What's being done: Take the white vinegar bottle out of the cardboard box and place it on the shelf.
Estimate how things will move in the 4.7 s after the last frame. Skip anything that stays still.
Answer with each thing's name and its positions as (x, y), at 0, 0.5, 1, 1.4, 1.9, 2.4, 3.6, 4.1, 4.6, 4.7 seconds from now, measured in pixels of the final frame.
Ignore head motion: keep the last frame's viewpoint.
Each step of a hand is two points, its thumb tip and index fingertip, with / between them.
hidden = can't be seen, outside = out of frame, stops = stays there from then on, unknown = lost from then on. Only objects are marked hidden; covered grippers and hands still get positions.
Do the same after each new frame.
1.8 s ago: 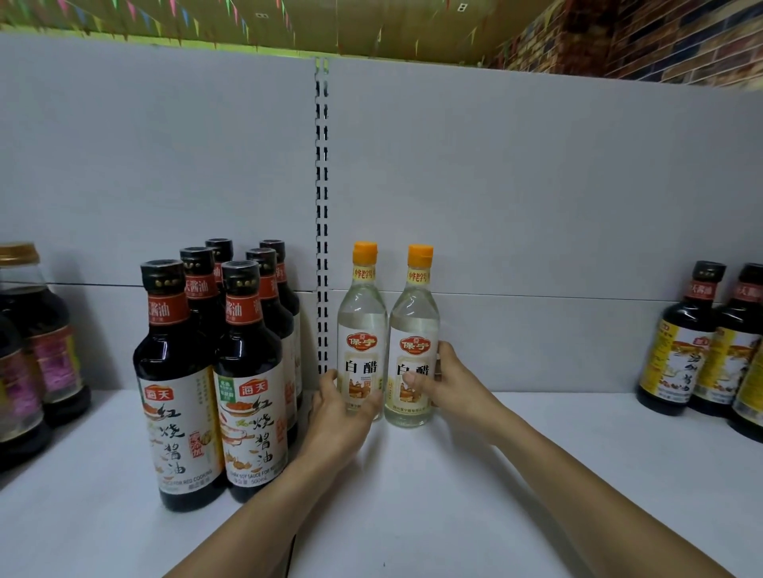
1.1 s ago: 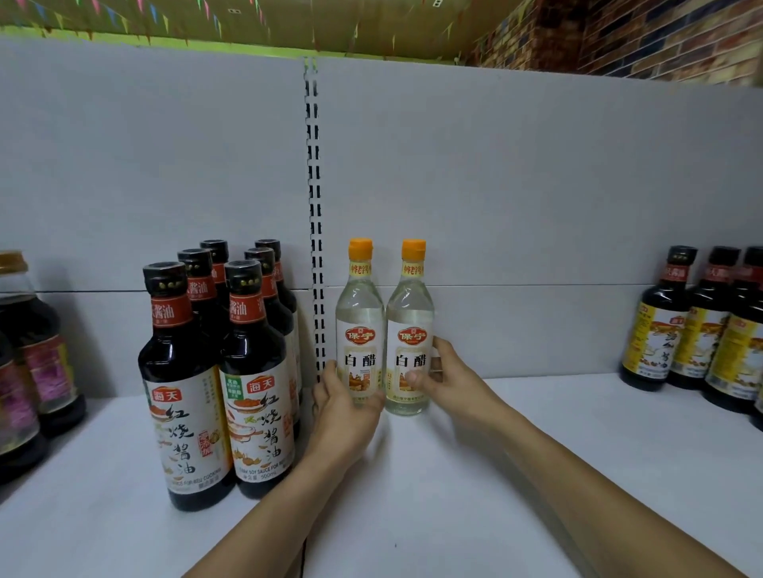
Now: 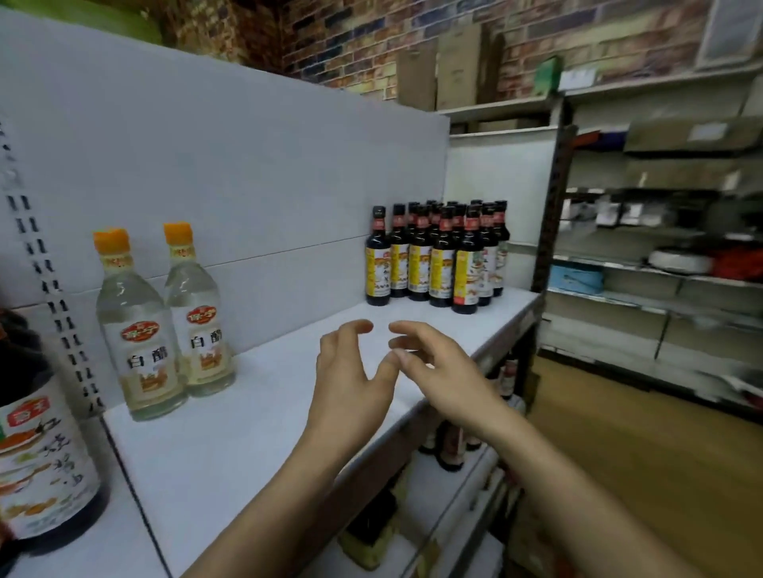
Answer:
left hand: (392, 344)/(371, 314) (611, 427)/(584, 397) (733, 552)/(700, 523) outside outside outside outside outside outside outside
right hand: (398, 347)/(389, 322) (608, 431)/(587, 404) (734, 549)/(707, 525) outside outside outside outside outside outside outside

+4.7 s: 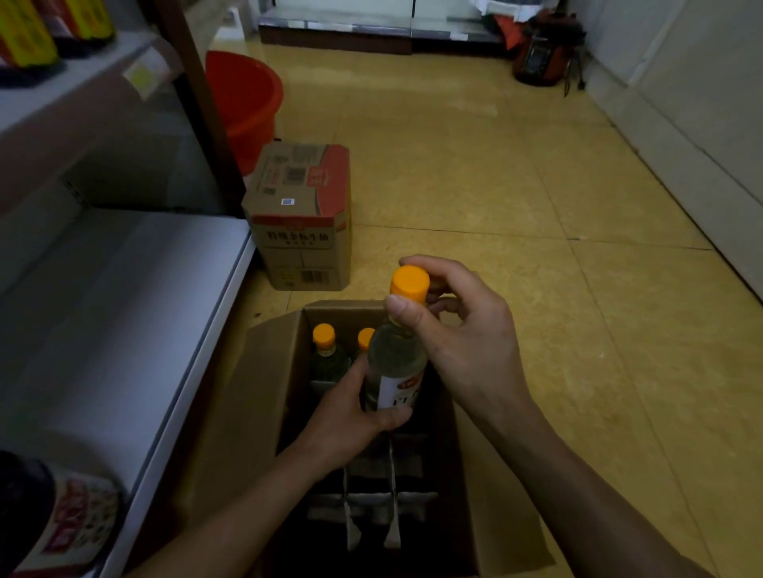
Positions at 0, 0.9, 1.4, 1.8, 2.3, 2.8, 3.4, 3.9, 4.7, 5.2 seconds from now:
white vinegar bottle with orange cap: (396, 355) (418, 315) (388, 316) (373, 322) (351, 324) (357, 385) hidden hidden hidden hidden
left hand: (409, 410)/(391, 346) (412, 393)/(416, 341) (401, 391)/(399, 334) (393, 391)/(384, 342) (390, 409)/(355, 344) (403, 507)/(361, 425) unknown
right hand: (395, 298)/(405, 262) (422, 325)/(404, 293) (393, 333)/(383, 305) (379, 337)/(369, 309) (351, 337)/(358, 319) (361, 420)/(363, 381) unknown

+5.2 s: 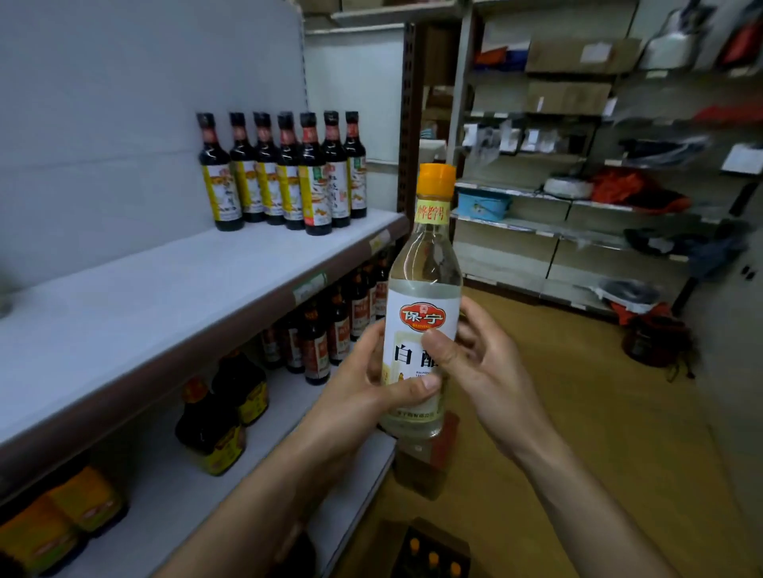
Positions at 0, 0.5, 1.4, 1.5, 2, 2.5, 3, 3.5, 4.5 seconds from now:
white vinegar bottle with orange cap: (4, 304) (4, 304) (4, 304) (4, 304) (4, 304) (4, 304) (4, 304) (4, 304) outside
white vinegar bottle with orange cap: (423, 307) (270, 256) outside outside outside outside outside outside outside
left hand: (434, 386)/(422, 328) (287, 328)/(279, 276) (19, 313)/outside (0, 314)/outside outside outside outside outside outside
right hand: (424, 334)/(433, 291) (267, 278)/(279, 235) outside outside outside outside outside outside outside

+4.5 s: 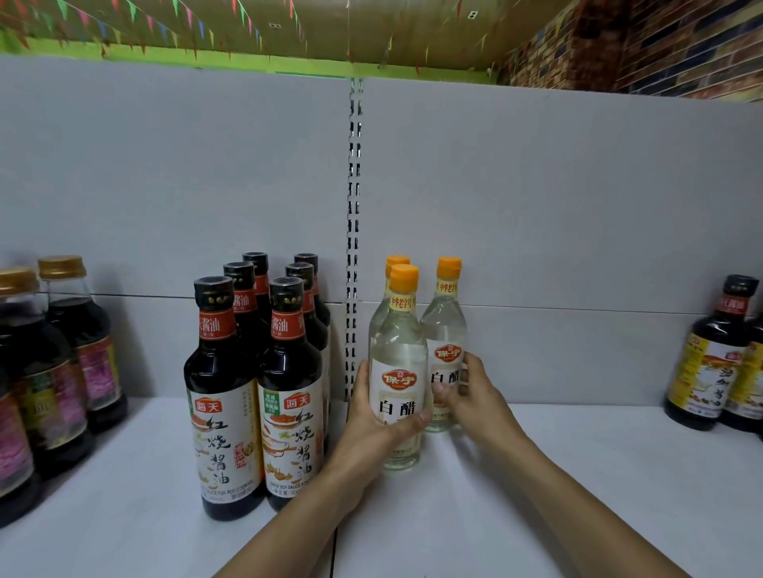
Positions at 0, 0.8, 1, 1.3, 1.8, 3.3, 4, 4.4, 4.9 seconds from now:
left hand: (430, 422)/(382, 357) (429, 419)/(383, 358) (432, 420)/(375, 356) (446, 424)/(368, 354) (436, 455)/(389, 408) unknown
right hand: (435, 381)/(451, 350) (432, 384)/(451, 349) (431, 388)/(449, 353) (440, 402)/(462, 371) (422, 429)/(426, 390) unknown

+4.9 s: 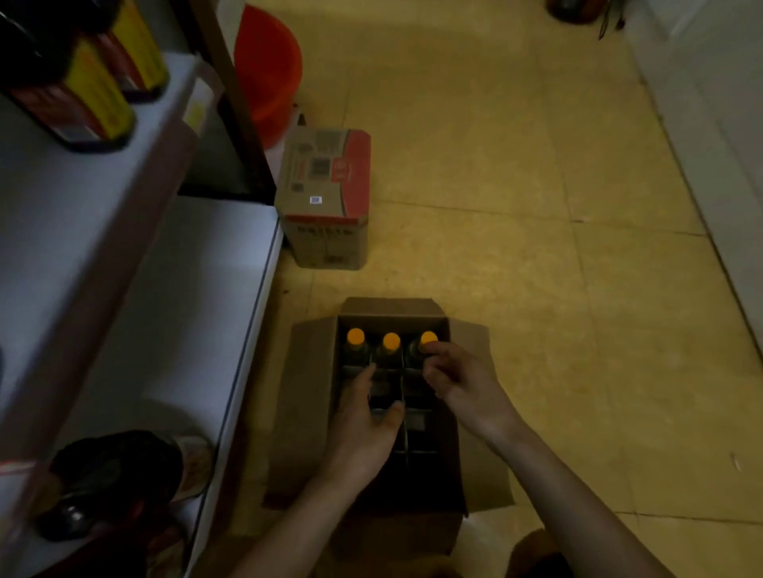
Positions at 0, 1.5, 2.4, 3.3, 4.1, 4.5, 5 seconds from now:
white vinegar bottle with orange cap: (423, 353) (429, 363) (422, 359) (404, 332) (389, 357) (401, 446) hidden
left hand: (401, 397)/(377, 355) (399, 355)/(401, 331) (432, 385)/(417, 340) (414, 378)/(400, 340) (409, 422)/(393, 375) (417, 536)/(400, 473) unknown
right hand: (427, 367)/(423, 345) (437, 332)/(444, 311) (414, 332)/(420, 311) (407, 326)/(405, 303) (389, 359)/(386, 332) (409, 450)/(396, 407) unknown

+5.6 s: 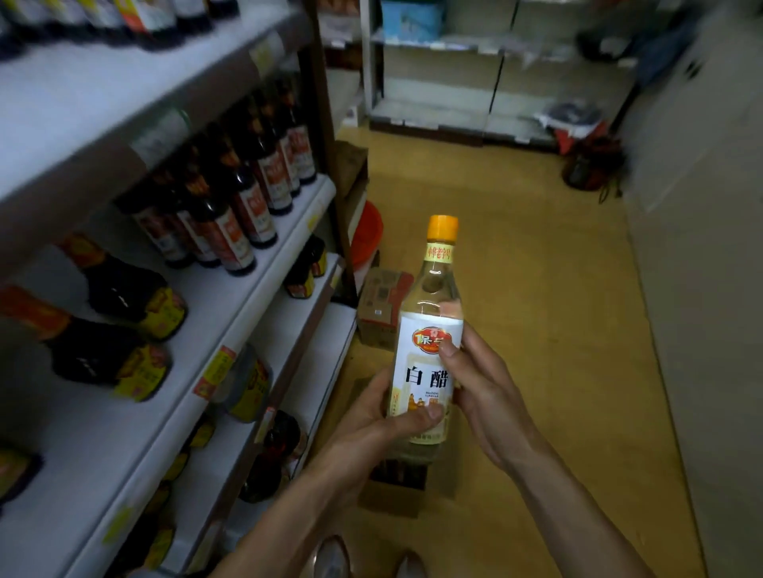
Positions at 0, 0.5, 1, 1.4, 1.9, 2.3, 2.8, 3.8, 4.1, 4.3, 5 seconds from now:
white vinegar bottle with orange cap: (428, 342) (305, 239) outside hidden hidden outside outside outside outside outside outside
left hand: (443, 412)/(429, 370) (348, 343)/(324, 277) outside outside outside outside outside outside outside outside unknown
right hand: (440, 345)/(426, 314) (309, 240)/(289, 187) outside unknown

